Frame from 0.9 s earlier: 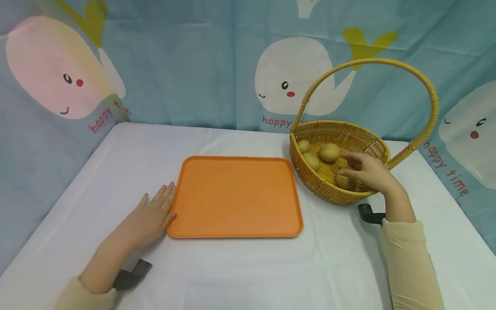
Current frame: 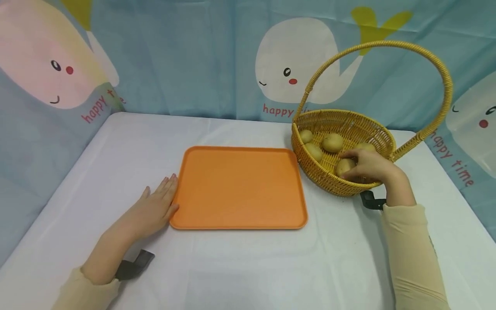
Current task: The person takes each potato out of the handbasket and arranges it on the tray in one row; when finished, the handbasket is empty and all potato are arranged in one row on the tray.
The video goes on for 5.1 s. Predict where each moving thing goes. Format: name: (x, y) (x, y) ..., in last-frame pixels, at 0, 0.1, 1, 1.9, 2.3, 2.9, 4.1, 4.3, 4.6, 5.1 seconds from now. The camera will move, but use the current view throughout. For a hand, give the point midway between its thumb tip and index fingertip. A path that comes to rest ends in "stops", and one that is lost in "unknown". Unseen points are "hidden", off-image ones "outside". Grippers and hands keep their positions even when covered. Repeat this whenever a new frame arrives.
yellow-brown potato: (346, 168) (345, 168) (330, 151) (251, 150) (225, 152) (189, 157) stops
left hand: (172, 193) (171, 193) (176, 184) unknown
right hand: (336, 168) (336, 168) (321, 150) (242, 150) (213, 152) (179, 156) (193, 154) (194, 154) (197, 149) (239, 134)

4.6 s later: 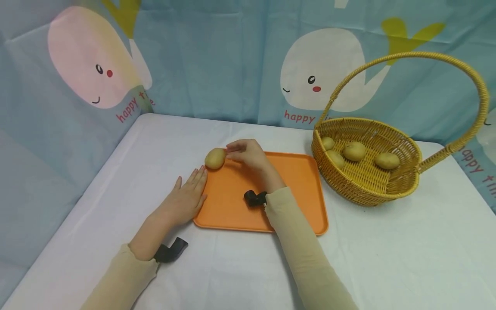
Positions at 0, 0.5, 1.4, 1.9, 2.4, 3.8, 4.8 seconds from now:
yellow-brown potato: (336, 159) (336, 159) (336, 159) (336, 159) (335, 158) (336, 149) (345, 132)
right hand: (221, 151) (264, 138) (339, 143) (338, 153) (334, 158) (336, 149) (343, 131)

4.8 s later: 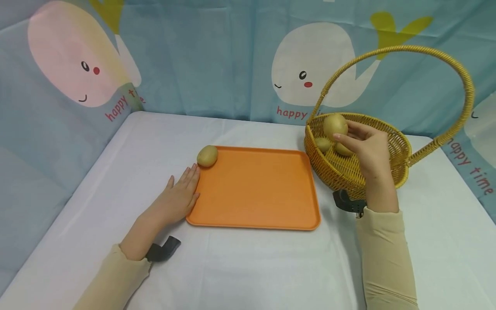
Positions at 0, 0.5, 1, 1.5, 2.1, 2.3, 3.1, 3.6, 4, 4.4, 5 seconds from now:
yellow-brown potato: (335, 127) (293, 128) (241, 136) (231, 159) (231, 158) (231, 157) (226, 156) stops
right hand: (334, 127) (291, 128) (237, 136) (226, 159) (231, 155) (230, 157) (227, 158) (228, 157) (229, 155) (229, 154) (243, 139)

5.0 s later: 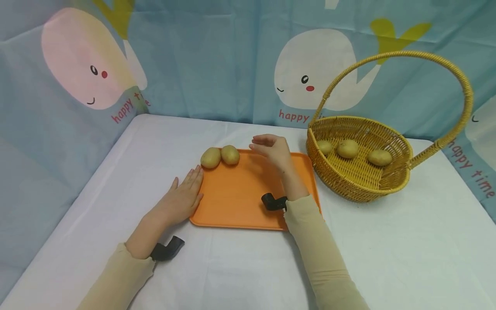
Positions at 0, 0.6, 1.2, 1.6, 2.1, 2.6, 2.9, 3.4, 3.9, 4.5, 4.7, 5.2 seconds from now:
yellow-brown potato: (324, 147) (324, 147) (324, 147) (324, 147) (324, 147) (322, 149) (322, 150) (323, 150) (325, 134) (293, 137) (282, 141) (257, 152)
right hand: (247, 141) (305, 113) (329, 115) (327, 125) (321, 143) (319, 147) (319, 148) (320, 148) (322, 133) (290, 136) (279, 142) (253, 154)

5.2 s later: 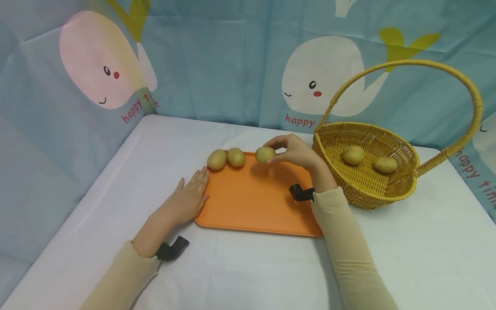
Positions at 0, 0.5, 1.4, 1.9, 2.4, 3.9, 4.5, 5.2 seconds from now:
yellow-brown potato: (265, 155) (257, 164) (258, 160) (254, 160) stops
right hand: (260, 156) (251, 164) (254, 159) (253, 157) (252, 159) (250, 159) (261, 147) (318, 129)

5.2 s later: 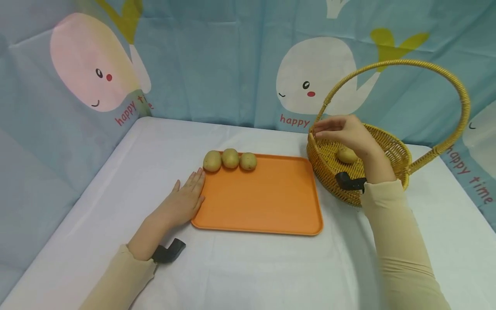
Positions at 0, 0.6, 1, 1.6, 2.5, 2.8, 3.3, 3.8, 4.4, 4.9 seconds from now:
yellow-brown potato: (347, 154) (347, 154) (347, 154) (348, 155) (348, 154) (347, 154) (345, 144) (324, 131) (300, 134) (275, 149)
right hand: (312, 129) (342, 128) (347, 135) (345, 147) (343, 152) (343, 152) (341, 140) (320, 128) (295, 135) (270, 149)

